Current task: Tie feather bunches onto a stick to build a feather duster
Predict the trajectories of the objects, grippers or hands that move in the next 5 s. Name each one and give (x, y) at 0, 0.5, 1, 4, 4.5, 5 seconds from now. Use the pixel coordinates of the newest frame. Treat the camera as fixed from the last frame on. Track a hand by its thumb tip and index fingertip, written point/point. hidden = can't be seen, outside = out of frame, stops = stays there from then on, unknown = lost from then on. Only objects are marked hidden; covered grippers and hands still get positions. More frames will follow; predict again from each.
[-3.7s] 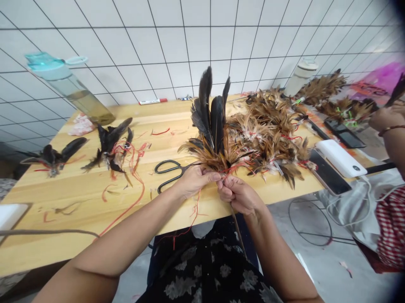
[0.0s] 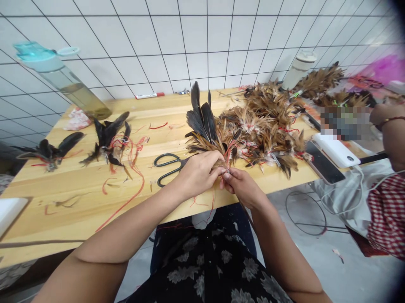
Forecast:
feather duster on a stick: (214, 143) (230, 135) (233, 137) (276, 135) (172, 204) (255, 146)
long red string: (212, 205) (219, 190) (228, 167) (219, 202) hidden hidden
left hand: (222, 168)/(224, 164) (225, 169)/(226, 161) (223, 176)/(225, 180) (226, 175)/(242, 149) unknown
right hand: (220, 173)/(223, 182) (234, 160)/(236, 172) (245, 162)/(240, 167) (268, 195)/(273, 209) (211, 204)/(225, 201) (258, 199)/(252, 206)

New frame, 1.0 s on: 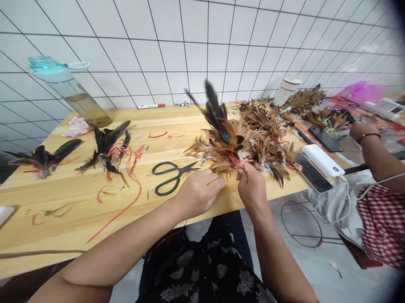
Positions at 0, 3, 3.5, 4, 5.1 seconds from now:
feather duster on a stick: (229, 147) (266, 148) (170, 211) (249, 156) (234, 153)
long red string: (225, 175) (213, 220) hidden hidden (145, 229)
left hand: (220, 184)/(222, 188) (224, 182)/(238, 159) unknown
right hand: (241, 171)/(236, 176) (261, 200)/(266, 214) (209, 212)/(222, 209) (253, 204)/(247, 212) (244, 182)/(246, 193)

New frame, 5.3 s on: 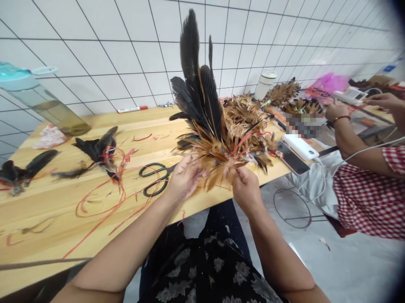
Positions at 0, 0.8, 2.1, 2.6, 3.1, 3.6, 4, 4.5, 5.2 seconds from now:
feather duster on a stick: (216, 145) (214, 171) (280, 121) (264, 122) (194, 138) (189, 139) (191, 141) (181, 143) (187, 148)
long red string: (127, 217) (105, 207) (165, 199) (156, 210) (90, 207) (90, 207) (91, 206) (90, 207) (90, 211)
left hand: (204, 161)/(200, 162) (195, 161)/(201, 168) (187, 154)/(186, 160) (180, 167)/(183, 167) (201, 163)/(206, 156) (194, 155)/(200, 161) (196, 159)/(197, 167) (190, 158)/(194, 161) (194, 163)/(192, 175)
right hand: (232, 169)/(230, 177) (239, 171)/(234, 173) (268, 147)/(265, 157) (252, 143)/(252, 150) (200, 158)/(207, 170) (195, 161)/(197, 170) (197, 164)/(196, 174) (190, 165)/(194, 177) (194, 166)/(190, 176)

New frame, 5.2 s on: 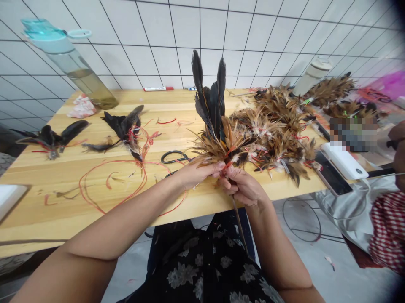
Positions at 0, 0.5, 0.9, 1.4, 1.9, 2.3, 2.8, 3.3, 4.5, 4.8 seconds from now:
feather duster on a stick: (220, 145) (244, 139) (282, 146) (309, 153) (290, 145) (256, 125) (238, 125) (241, 130) (220, 136) (218, 138)
small brown feather bunch: hidden hidden hidden (233, 137) (217, 142) (216, 141) (194, 124) (198, 127) (226, 163) (224, 165)
left hand: (227, 164)/(220, 176) (222, 158)/(225, 154) (221, 153)/(223, 154) (226, 145)/(229, 147) (210, 138)/(217, 135) (214, 144)/(216, 143) (192, 132)/(189, 130) (194, 138)/(190, 130) (223, 158)/(228, 160) (223, 160)/(227, 164)
right hand: (227, 168)/(218, 177) (249, 159)/(243, 171) (282, 167)/(273, 178) (306, 176)/(295, 187) (287, 163)/(280, 175) (261, 139)/(258, 152) (247, 135)/(249, 145) (245, 137)/(252, 150) (228, 167)/(224, 168) (228, 161)/(220, 173)

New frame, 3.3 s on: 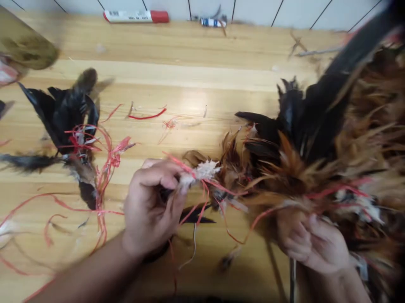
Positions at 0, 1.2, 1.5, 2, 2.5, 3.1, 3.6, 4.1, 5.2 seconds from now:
feather duster on a stick: (297, 173) outside outside hidden hidden hidden outside outside hidden
long red string: (57, 223) (57, 223) (57, 223) (57, 223) (57, 241) (72, 231) (46, 260) (64, 263) hidden
small brown feather bunch: (196, 173) outside outside outside hidden hidden hidden hidden hidden
left hand: (186, 188)/(174, 187) outside outside outside outside outside unknown
right hand: (309, 213)/(308, 239) outside outside outside unknown

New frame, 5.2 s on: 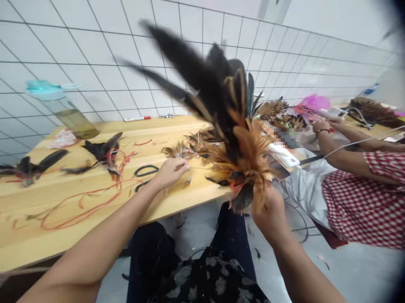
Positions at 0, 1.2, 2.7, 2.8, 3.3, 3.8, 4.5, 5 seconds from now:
feather duster on a stick: (244, 151) (238, 136) (206, 152) (206, 152) (203, 155) (224, 145) (249, 141) (249, 143)
long red string: hidden (102, 193) (101, 201) (103, 200) (103, 200) (103, 199) (92, 201) (89, 200)
right hand: (250, 184)/(245, 193) (232, 153)/(232, 163) (218, 175)/(214, 174) (212, 177)/(211, 177) (216, 179)/(211, 188) (226, 168)/(224, 177) (241, 166)/(240, 169) (245, 167)/(243, 172)

